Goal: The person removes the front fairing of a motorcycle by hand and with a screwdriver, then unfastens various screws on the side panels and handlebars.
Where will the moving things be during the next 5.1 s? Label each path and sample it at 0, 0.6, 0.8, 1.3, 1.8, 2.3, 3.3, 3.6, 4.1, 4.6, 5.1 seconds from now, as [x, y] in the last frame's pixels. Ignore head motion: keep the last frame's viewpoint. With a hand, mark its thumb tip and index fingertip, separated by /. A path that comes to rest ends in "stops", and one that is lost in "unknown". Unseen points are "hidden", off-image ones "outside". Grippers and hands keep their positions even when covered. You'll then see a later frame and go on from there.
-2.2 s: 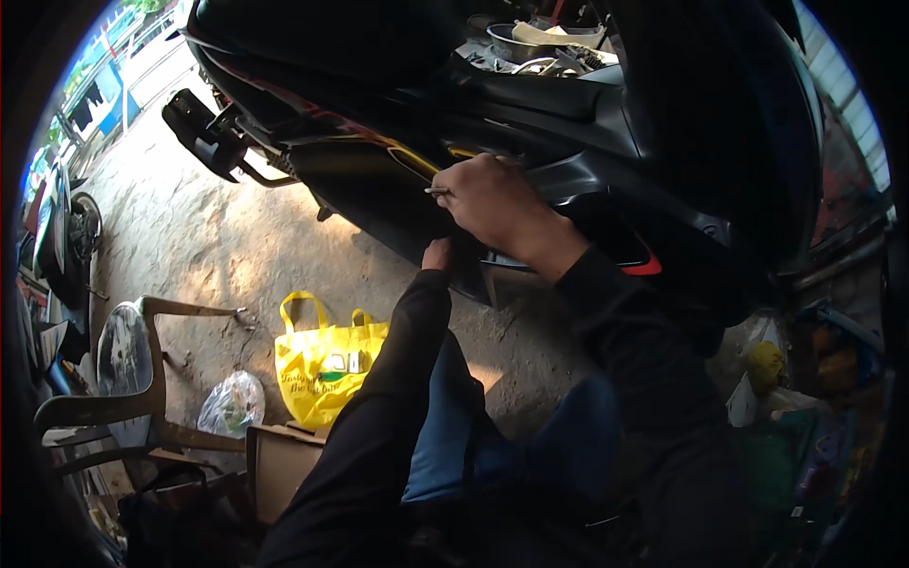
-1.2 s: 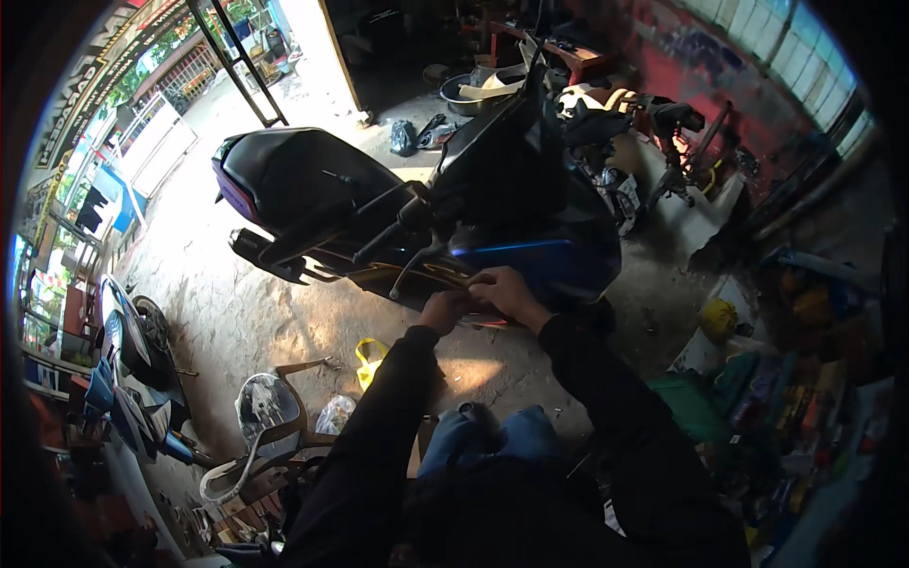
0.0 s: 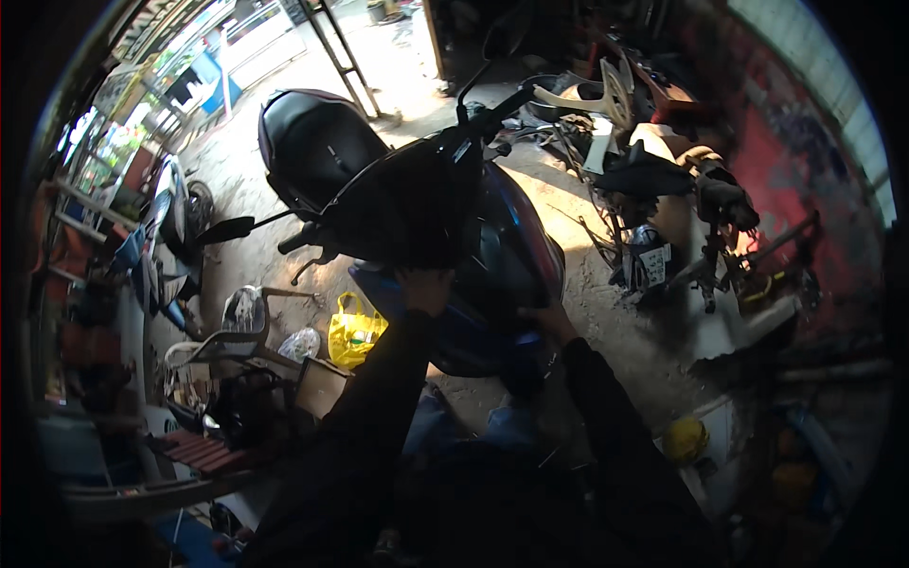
flat screwdriver: hidden [475, 272] hidden hidden hidden hidden hidden hidden [392, 271] [388, 271] hidden
left hand: [452, 270]/[442, 262] [458, 284]/[453, 281] [433, 277]/[428, 275] [420, 267]/[409, 270] [419, 269]/[407, 274] [424, 265]/[417, 272] [419, 268]/[421, 277] [415, 269]/[413, 279] [389, 278]/[388, 276] [386, 274]/[384, 276] [384, 268]/[386, 266]
right hand: [520, 310]/[529, 294] [530, 303]/[529, 302] [534, 300]/[533, 301] [535, 304]/[535, 304] [535, 303]/[533, 303] [540, 290]/[545, 292] [541, 265]/[548, 281] [543, 264]/[548, 281] [540, 256]/[548, 275] [547, 260]/[550, 271] [547, 258]/[554, 271]

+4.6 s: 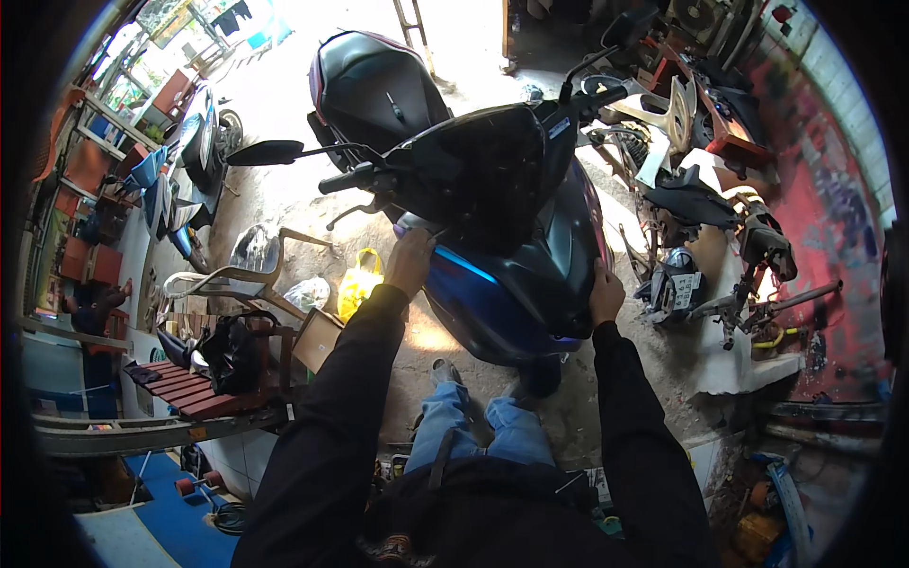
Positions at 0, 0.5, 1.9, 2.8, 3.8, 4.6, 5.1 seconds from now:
flat screwdriver: [435, 236] hidden [439, 233] hidden [450, 240] [456, 240] [460, 240]
left hand: [432, 238]/[428, 240] [430, 231]/[431, 230] [431, 239]/[426, 242] [439, 231]/[439, 242] [446, 244]/[446, 253] [453, 246]/[447, 246] [457, 252]/[451, 252]
right hand: [599, 260]/[596, 272] [599, 258]/[600, 273] [602, 275]/[597, 284] [606, 250]/[604, 253] [605, 250]/[606, 263] [583, 240]/[592, 240] [580, 245]/[596, 247]

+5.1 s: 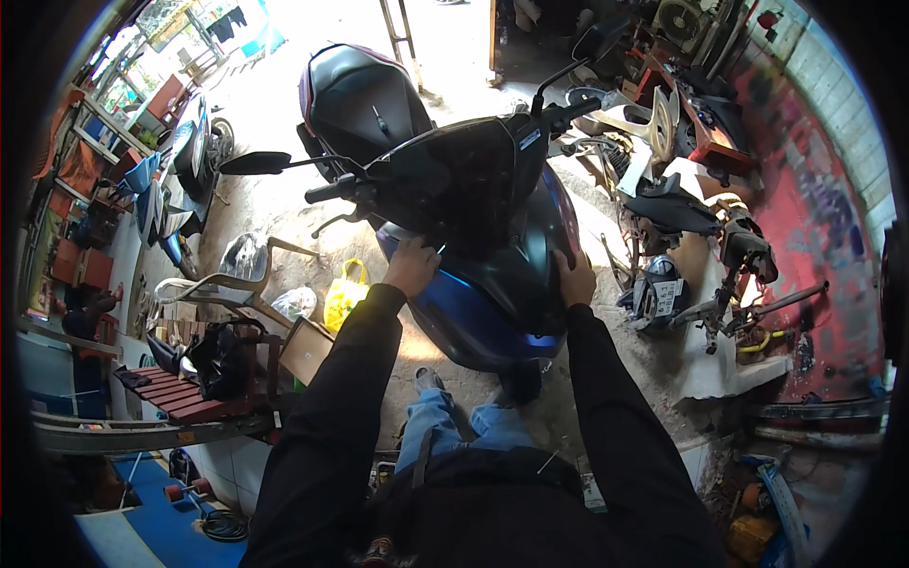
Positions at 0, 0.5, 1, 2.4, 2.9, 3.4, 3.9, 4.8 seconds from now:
flat screwdriver: [439, 251] hidden hidden [454, 242] [466, 239] [445, 259] [483, 254] [499, 234]
scooter handlebar with visor and mirrors: [457, 176] [457, 176] [457, 176] [457, 176] [457, 176] [457, 176] [457, 176] [488, 176]
left hand: [436, 263]/[431, 263] [427, 256]/[426, 254] [431, 255]/[428, 259] [457, 246]/[448, 246] [447, 237]/[440, 247] [438, 259]/[434, 268] [370, 222]/[351, 209] [455, 224]/[429, 219]
right hand: [556, 255]/[572, 257] [564, 254]/[575, 258] [565, 255]/[572, 257] [504, 216]/[502, 198] [512, 190]/[509, 170] [509, 223]/[515, 202] [501, 261]/[510, 267] [511, 236]/[517, 231]

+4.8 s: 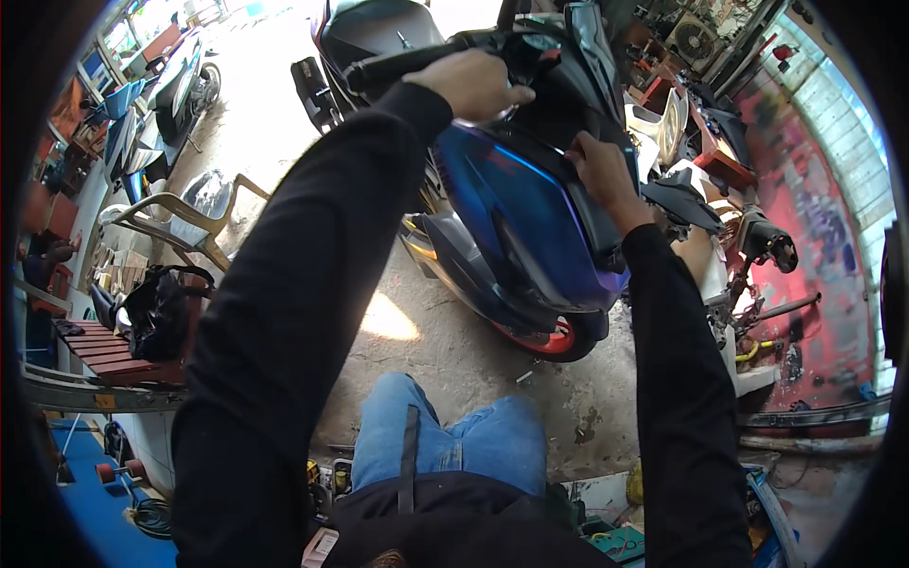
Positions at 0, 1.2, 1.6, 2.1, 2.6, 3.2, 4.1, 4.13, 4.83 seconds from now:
flat screwdriver: [554, 148] [619, 201] [625, 190] [633, 176] [626, 164] [624, 169] hidden hidden hidden
left hand: [529, 96]/[484, 95] [530, 166]/[494, 116] [545, 138]/[501, 117] [544, 146]/[513, 123] [548, 145]/[525, 117] [551, 146]/[516, 129] unknown
right hand: [570, 150]/[575, 147] [615, 212]/[624, 208] [618, 196]/[623, 202] [637, 191]/[630, 197] [619, 182]/[620, 186] [629, 184]/[622, 199] [635, 165]/[626, 189] [635, 166]/[626, 189] [627, 181]/[624, 205]

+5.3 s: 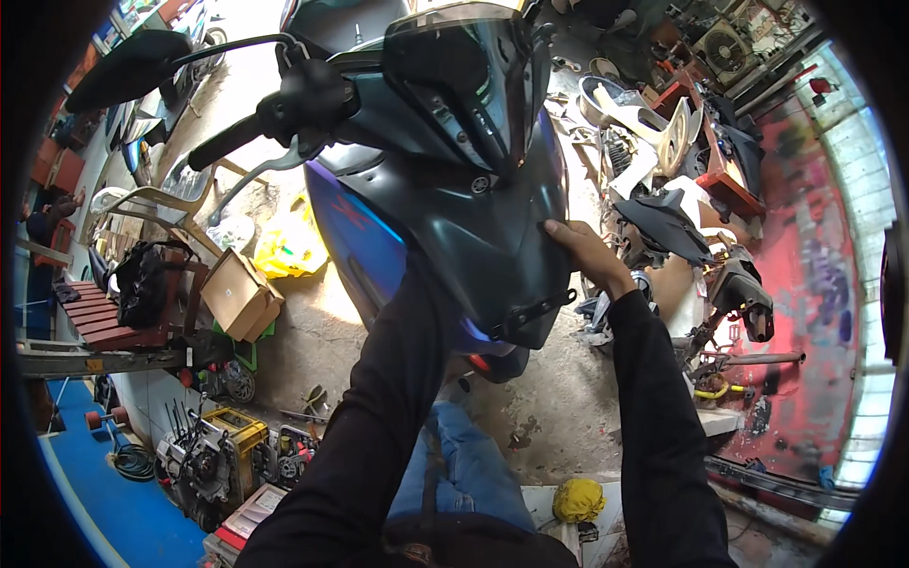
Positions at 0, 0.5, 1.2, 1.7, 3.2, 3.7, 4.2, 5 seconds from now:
flat screwdriver: hidden hidden [572, 197] [574, 199] [496, 215] [452, 237] [459, 236] [461, 243]
black front fairing panel: [491, 239] [490, 234] [503, 235] [500, 234] [466, 195] [453, 203] [457, 194] [463, 207]
right hand: [550, 222]/[540, 238] [549, 218]/[544, 242] [561, 216]/[553, 236] [565, 215]/[568, 234] [516, 233]/[525, 223] [494, 254]/[502, 248] [494, 233]/[490, 224] [500, 245]/[498, 245]

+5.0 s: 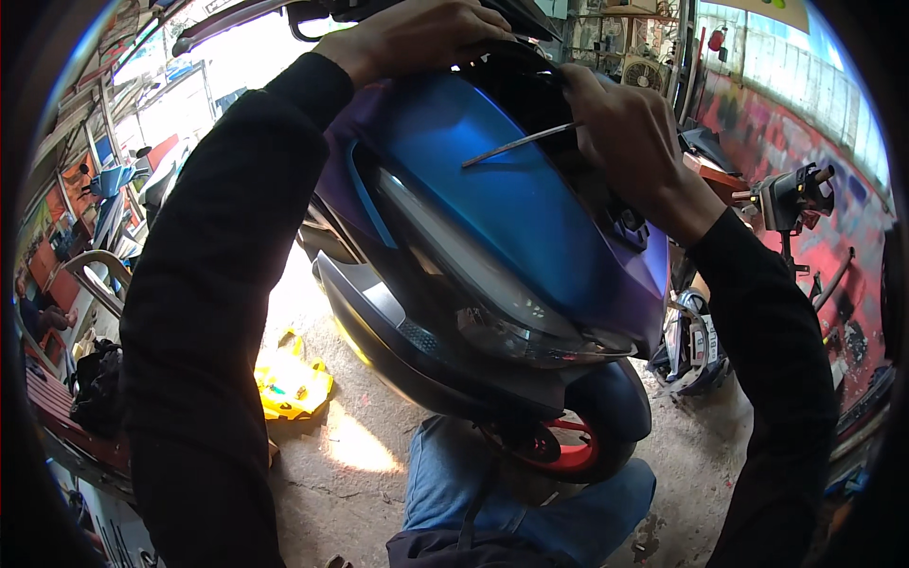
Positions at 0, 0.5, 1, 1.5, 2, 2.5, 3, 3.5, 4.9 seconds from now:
flat screwdriver: [533, 139] [531, 123] [610, 48] [593, 82] [589, 107] hidden hidden hidden hidden
black front fairing panel: [523, 57] [520, 51] [530, 59] [560, 99] [541, 158] [570, 148] [535, 180] [553, 186] [551, 171]
left hand: [493, 55]/[513, 44] [486, 50]/[485, 42] [490, 39]/[457, 45] [507, 71]/[438, 68] [480, 89]/[443, 105] [499, 91]/[446, 76] [476, 117]/[432, 102] [473, 104]/[431, 89] [427, 132]/[416, 121]
right hand: [585, 106]/[585, 94] [579, 89]/[584, 80] [566, 60]/[564, 74] [581, 80]/[597, 86] [577, 110]/[590, 110] [592, 96]/[568, 79] [527, 111]/[521, 110] [513, 117]/[505, 111] [525, 97]/[518, 99]

